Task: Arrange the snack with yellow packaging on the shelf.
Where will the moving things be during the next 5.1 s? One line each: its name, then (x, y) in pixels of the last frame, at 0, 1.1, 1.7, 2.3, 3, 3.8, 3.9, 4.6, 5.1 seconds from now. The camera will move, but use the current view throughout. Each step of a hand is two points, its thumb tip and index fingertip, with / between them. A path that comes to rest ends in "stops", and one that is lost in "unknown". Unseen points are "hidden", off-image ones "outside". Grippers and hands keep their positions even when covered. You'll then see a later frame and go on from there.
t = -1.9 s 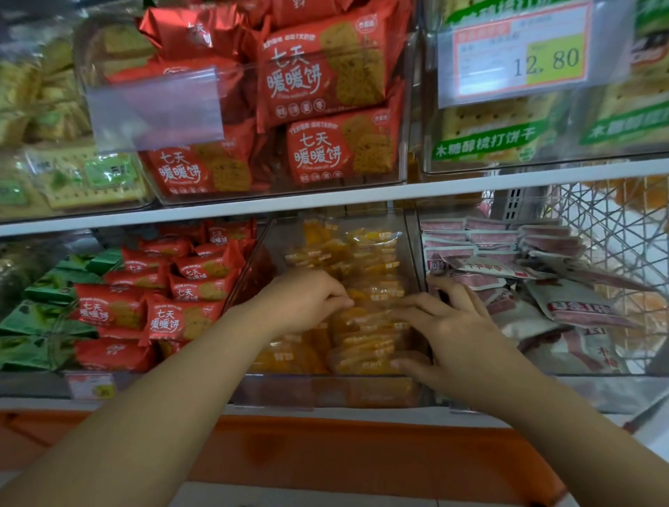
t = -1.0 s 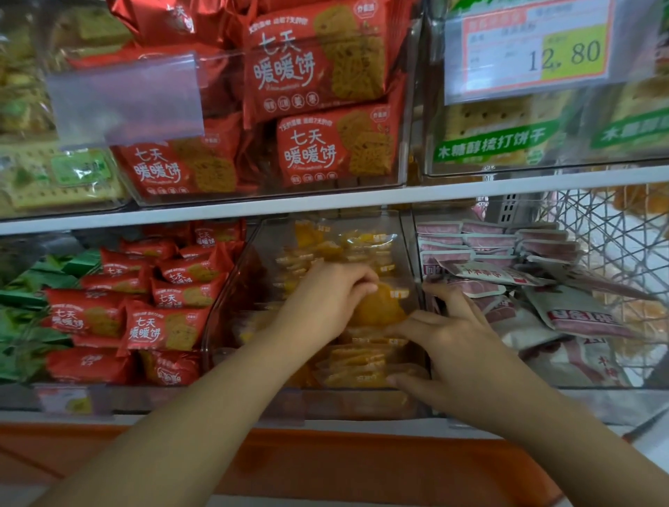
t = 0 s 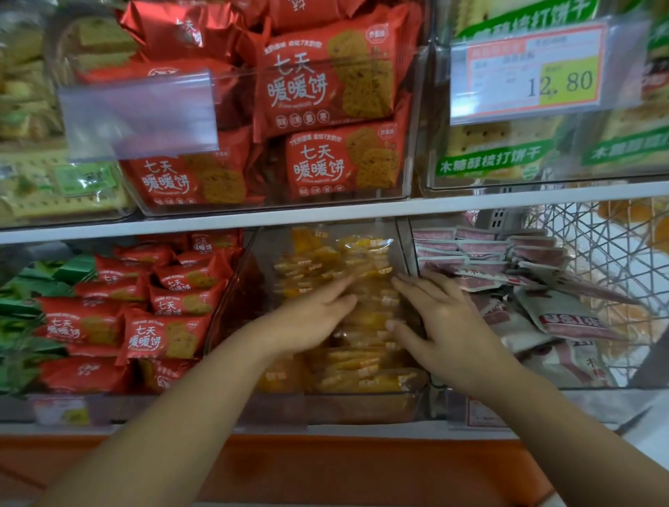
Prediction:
row of yellow snack packets: (366, 329) (343, 319) (349, 326) (348, 327) (348, 320) (346, 302) (344, 300) (346, 331) (350, 332)
left hand: (359, 296)/(358, 270) (337, 287)/(346, 288) (345, 286)/(346, 256) (360, 294)/(366, 278) (371, 261)/(364, 266) (345, 247)/(355, 275) (351, 257)/(353, 282) (342, 358)/(340, 355) (349, 357)/(350, 352)
right hand: (384, 322)/(387, 277) (364, 317)/(356, 296) (374, 321)/(360, 312) (371, 321)/(358, 311) (370, 307)/(341, 284) (351, 370)/(338, 349) (347, 371)/(337, 355) (380, 371)/(388, 356) (387, 392)/(388, 388)

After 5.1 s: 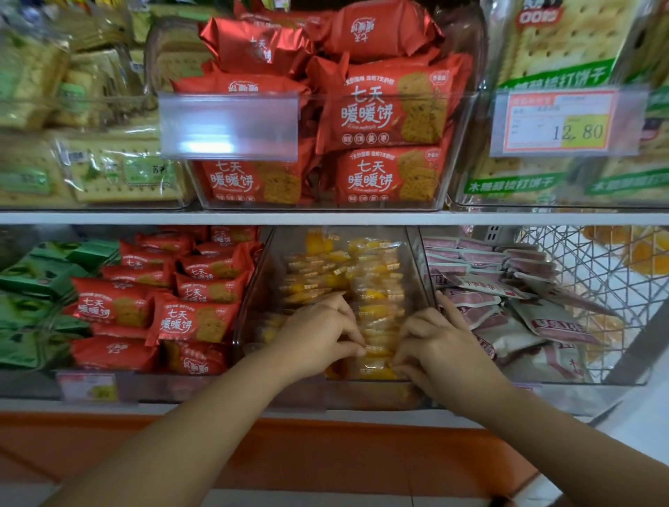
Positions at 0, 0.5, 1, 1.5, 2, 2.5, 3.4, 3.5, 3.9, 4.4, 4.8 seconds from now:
left hand: (368, 347)/(367, 344) (352, 323)/(360, 315) (362, 323)/(359, 313) (365, 352)/(350, 304) (367, 357)/(345, 301) (412, 351)/(374, 326) (414, 348)/(372, 305) (414, 333)/(362, 300) (410, 282)/(386, 286) (407, 300)/(368, 269) (400, 259)/(341, 261)
right hand: (399, 381)/(402, 377) (427, 340)/(418, 325) (407, 334)/(403, 325) (432, 358)/(421, 352) (432, 321)/(430, 289) (432, 323)/(431, 285) (431, 322)/(428, 288) (431, 319)/(428, 289) (409, 306)/(390, 288) (410, 308)/(396, 297) (410, 308)/(395, 294)

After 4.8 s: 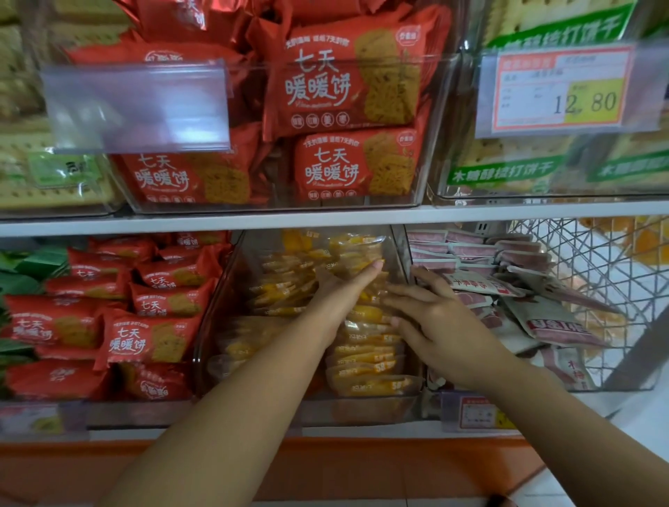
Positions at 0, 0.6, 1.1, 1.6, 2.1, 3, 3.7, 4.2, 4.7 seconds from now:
row of yellow snack packets: (367, 322) (362, 322) (361, 321) (359, 321) (359, 317) (346, 329) stops
yellow snack packet: hidden hidden hidden hidden hidden (286, 307) (276, 296) (278, 303) hidden
row of yellow snack packets: (280, 298) (280, 298) (280, 298) (280, 298) (280, 298) (239, 349) (246, 339) (250, 335) (256, 326)
left hand: (382, 258)/(320, 261) (390, 273)/(347, 256) (382, 250)/(333, 251) (383, 255)/(346, 249) (352, 243)/(352, 225) (245, 322)/(260, 319) (252, 306)/(265, 289) (249, 297)/(268, 296) (248, 290)/(262, 289)
right hand: (392, 315)/(378, 297) (394, 315)/(376, 295) (396, 315)/(376, 295) (402, 290)/(391, 265) (391, 285)/(378, 260) (276, 284)/(284, 278) (280, 285)/(285, 290) (293, 294)/(290, 290) (290, 271)/(288, 270)

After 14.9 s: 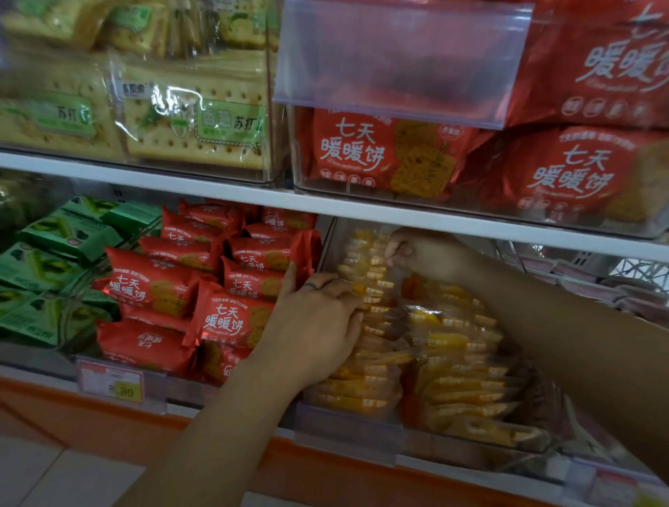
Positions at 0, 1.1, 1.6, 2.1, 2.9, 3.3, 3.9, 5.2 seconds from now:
row of yellow snack packets: (371, 332) (372, 332) (371, 331) (367, 338) (360, 327) (372, 332) (367, 321) (356, 320)
left hand: (366, 308)/(368, 295) (361, 313)/(377, 296) (357, 364)/(363, 362) (347, 375)/(359, 365) (336, 360)/(348, 333) (352, 372)/(357, 348) (362, 374)/(365, 364) (367, 399)/(368, 349)
right hand: (387, 254)/(384, 257) (393, 297)/(387, 300) (394, 355)/(391, 353) (384, 343)/(383, 342) (356, 360)/(341, 358) (413, 341)/(401, 333) (388, 330)/(393, 335) (353, 326)/(343, 320)

